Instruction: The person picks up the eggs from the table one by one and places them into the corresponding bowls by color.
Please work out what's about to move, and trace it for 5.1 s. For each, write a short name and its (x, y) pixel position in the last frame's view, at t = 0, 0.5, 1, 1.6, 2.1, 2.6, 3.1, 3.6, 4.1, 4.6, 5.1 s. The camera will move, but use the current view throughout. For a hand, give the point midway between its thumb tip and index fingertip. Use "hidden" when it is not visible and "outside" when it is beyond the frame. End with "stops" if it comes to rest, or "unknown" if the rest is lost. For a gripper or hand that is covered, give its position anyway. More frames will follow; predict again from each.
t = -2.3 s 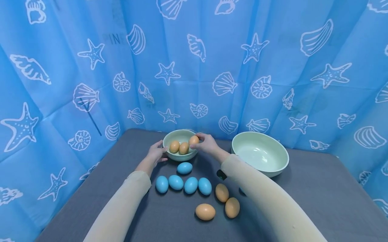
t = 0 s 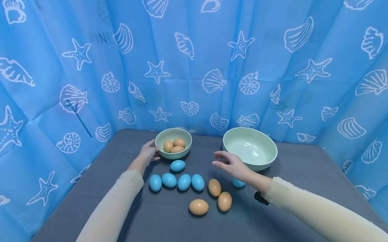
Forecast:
brown egg: (224, 202) (224, 202) (224, 202) (224, 202) (224, 202) (225, 202) (229, 198) (230, 185) (229, 176) (225, 171) (218, 166)
right hand: (217, 158) (221, 165) (223, 177) (226, 191) (226, 199) (225, 200) (229, 198) (230, 184) (229, 175) (226, 169) (219, 164)

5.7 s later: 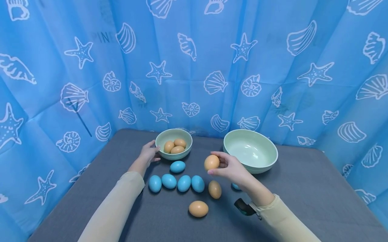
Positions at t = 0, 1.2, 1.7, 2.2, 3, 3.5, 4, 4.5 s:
brown egg: (212, 163) (202, 153) (199, 152) (197, 148) (194, 145) (192, 144) (188, 143) (184, 143)
right hand: (212, 161) (203, 151) (201, 150) (199, 146) (195, 144) (193, 143) (189, 141) (186, 142)

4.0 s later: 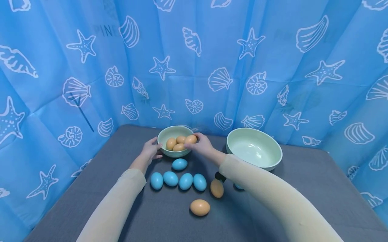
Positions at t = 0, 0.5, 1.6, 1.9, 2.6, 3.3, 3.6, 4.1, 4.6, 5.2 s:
brown egg: (190, 141) (187, 141) (180, 147) stops
right hand: (192, 139) (188, 140) (207, 146) (211, 151) (217, 168) (218, 186) stops

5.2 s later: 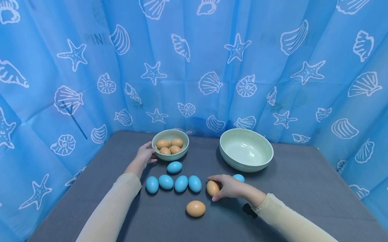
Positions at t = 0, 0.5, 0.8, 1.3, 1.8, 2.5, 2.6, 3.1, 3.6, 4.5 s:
brown egg: (213, 188) (212, 185) (211, 181) (210, 177) (208, 172) (204, 167) (204, 165) (202, 159) (198, 155) (193, 148)
right hand: (213, 189) (212, 185) (211, 181) (210, 176) (208, 172) (204, 166) (204, 165) (202, 158) (199, 153) (195, 146)

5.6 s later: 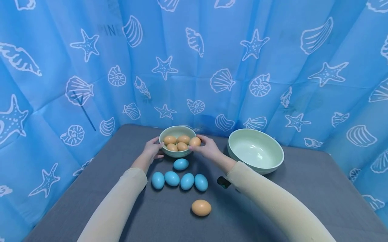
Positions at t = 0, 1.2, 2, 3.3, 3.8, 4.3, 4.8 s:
right hand: (196, 141) (191, 138) (198, 142) (206, 192) (207, 202) (204, 206) (203, 210)

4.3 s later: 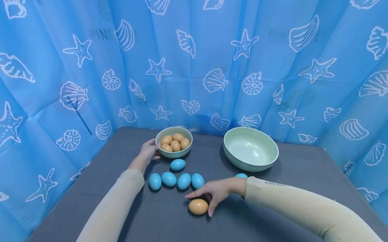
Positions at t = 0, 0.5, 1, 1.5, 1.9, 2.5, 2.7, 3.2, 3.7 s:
brown egg: (198, 206) (197, 206) (197, 203) (197, 195) (196, 185) (194, 168) (193, 164) (189, 153) (185, 147)
right hand: (202, 204) (199, 208) (199, 205) (199, 196) (197, 186) (195, 167) (194, 163) (190, 152) (187, 146)

